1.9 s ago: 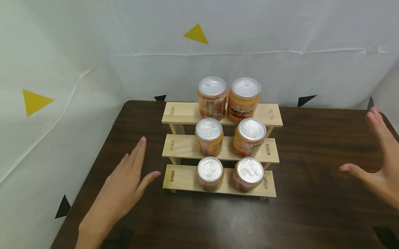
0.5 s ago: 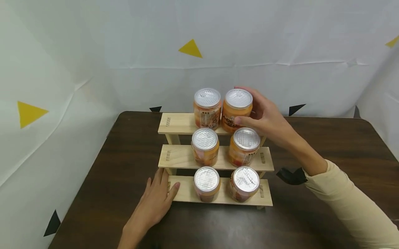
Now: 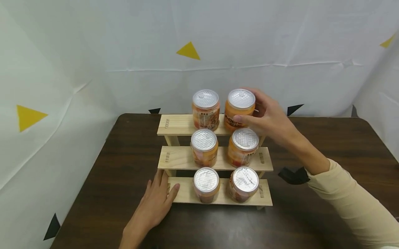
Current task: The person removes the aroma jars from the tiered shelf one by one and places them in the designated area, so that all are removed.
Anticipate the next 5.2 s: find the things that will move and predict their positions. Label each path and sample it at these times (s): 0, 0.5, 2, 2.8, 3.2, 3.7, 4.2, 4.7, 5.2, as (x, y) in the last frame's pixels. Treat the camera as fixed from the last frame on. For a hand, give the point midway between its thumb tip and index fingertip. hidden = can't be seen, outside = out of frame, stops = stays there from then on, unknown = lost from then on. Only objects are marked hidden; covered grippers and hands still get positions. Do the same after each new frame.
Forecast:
orange aroma jar with silver lid: (239, 110) (254, 109) (308, 119) (298, 137) (293, 138) (290, 142) (290, 144) (297, 142) (297, 142)
right hand: (236, 105) (249, 103) (301, 113) (292, 131) (289, 132) (285, 136) (286, 138) (290, 115) (241, 120)

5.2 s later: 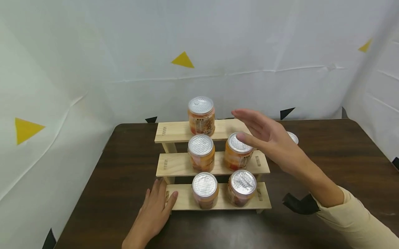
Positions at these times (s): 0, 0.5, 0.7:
right hand: (235, 123) (217, 113) (213, 110)

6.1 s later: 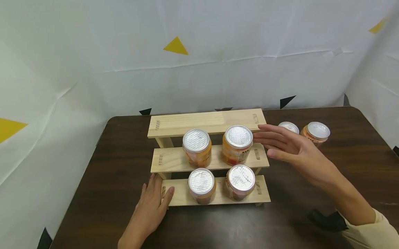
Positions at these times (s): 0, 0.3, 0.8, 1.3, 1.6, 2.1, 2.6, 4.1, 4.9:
orange aroma jar with silver lid: (238, 145) (238, 145) (237, 144) (232, 144) (249, 142) (281, 148) (320, 152) (339, 142) (338, 145)
right hand: (262, 137) (258, 140) (234, 142) (227, 141) (240, 141) (270, 146) (310, 148) (326, 137) (318, 132)

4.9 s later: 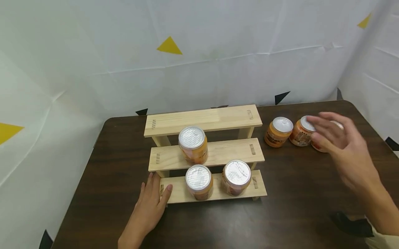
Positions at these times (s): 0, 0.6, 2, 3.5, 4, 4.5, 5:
orange aroma jar with silver lid: (193, 145) (193, 145) (193, 145) (212, 145) (237, 139) (268, 141) (288, 148)
right hand: (311, 126) (256, 142) (207, 139) (207, 145) (231, 140) (259, 140) (279, 143)

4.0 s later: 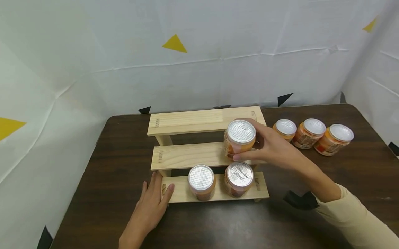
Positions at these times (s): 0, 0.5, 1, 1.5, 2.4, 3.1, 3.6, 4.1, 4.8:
orange aroma jar with silver lid: (240, 140) (272, 142) (291, 150) (287, 153) stops
right hand: (234, 141) (262, 141) (282, 145) (282, 148) (285, 148) (272, 164) (254, 171) (236, 174) (232, 176)

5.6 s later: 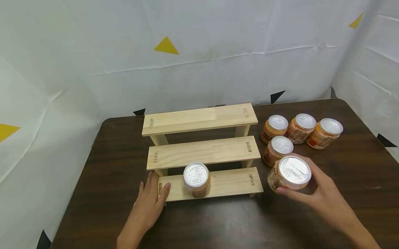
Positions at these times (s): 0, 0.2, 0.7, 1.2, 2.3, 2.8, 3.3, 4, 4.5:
orange aroma jar with silver lid: (289, 174) (305, 171) (317, 160) (309, 154) (305, 151) stops
orange aroma jar with silver lid: (197, 180) (197, 180) (197, 180) (197, 180) (197, 180) (197, 180) (197, 180) (197, 179) (207, 184)
right hand: (280, 171) (297, 166) (308, 155) (302, 148) (275, 157) (227, 172) (206, 173) (190, 177) (198, 183)

